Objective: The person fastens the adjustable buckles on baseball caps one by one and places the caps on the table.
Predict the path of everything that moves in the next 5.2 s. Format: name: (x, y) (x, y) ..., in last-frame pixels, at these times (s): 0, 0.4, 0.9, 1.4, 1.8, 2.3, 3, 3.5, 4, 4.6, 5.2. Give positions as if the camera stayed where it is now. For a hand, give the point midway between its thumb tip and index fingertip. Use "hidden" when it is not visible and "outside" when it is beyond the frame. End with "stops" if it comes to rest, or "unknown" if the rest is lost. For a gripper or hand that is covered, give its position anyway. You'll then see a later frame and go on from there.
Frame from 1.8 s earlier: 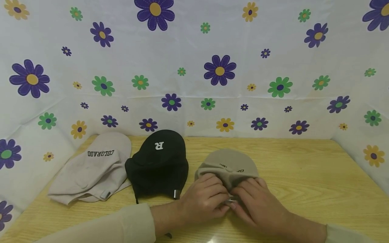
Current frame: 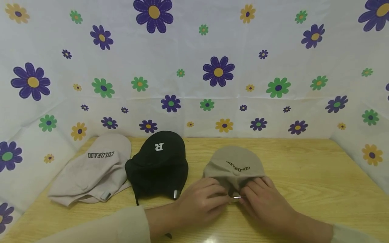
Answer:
khaki baseball cap: (234, 169) (240, 171) (255, 170) (274, 168) (292, 166) (313, 164) (320, 163) (322, 161) stops
left hand: (220, 196) (211, 197) (196, 195) (182, 195) (173, 197) (160, 195) (147, 189) (140, 187) (143, 186) (140, 186) (143, 187)
right hand: (232, 191) (239, 191) (253, 188) (269, 185) (285, 182) (304, 177) (306, 173) (296, 178) (298, 175) stops

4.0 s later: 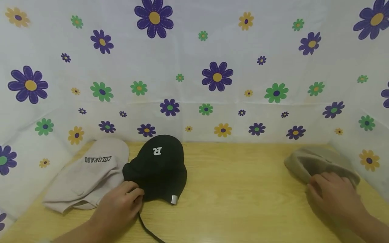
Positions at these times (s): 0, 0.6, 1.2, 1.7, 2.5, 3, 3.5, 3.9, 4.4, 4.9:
black baseball cap with white R: (156, 169) (156, 169) (159, 169) (165, 170) (174, 173) (179, 174) (188, 176) (198, 177) (206, 177) (205, 177)
left hand: (140, 190) (138, 191) (141, 191) (149, 198) (165, 203) (173, 204) (182, 205) (192, 205) (199, 207) (198, 207)
right hand: (297, 180) (299, 180) (298, 182) (293, 184) (271, 187) (253, 190) (238, 194) (232, 195) (229, 198) (229, 203)

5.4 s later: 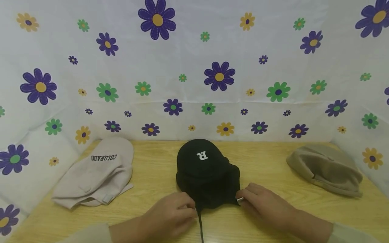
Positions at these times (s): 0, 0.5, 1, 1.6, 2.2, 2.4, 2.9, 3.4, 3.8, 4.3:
left hand: (190, 211) (202, 235) (209, 241) (207, 221) (212, 220) (213, 215) (208, 210) (209, 205) (208, 202) (207, 203)
right hand: (231, 197) (231, 195) (235, 190) (229, 199) (223, 207) (224, 203) (223, 201) (220, 199) (223, 198) (224, 198)

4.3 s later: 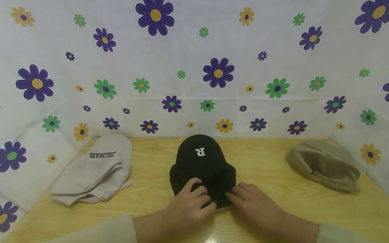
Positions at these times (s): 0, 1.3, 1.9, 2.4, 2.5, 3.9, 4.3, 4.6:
left hand: (205, 200) (207, 227) (206, 207) (203, 201) stops

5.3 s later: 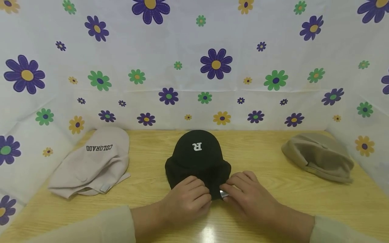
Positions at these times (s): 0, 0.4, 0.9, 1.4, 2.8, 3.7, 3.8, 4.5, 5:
right hand: (214, 189) (213, 189) (213, 192) (211, 192) (212, 193) (211, 196) stops

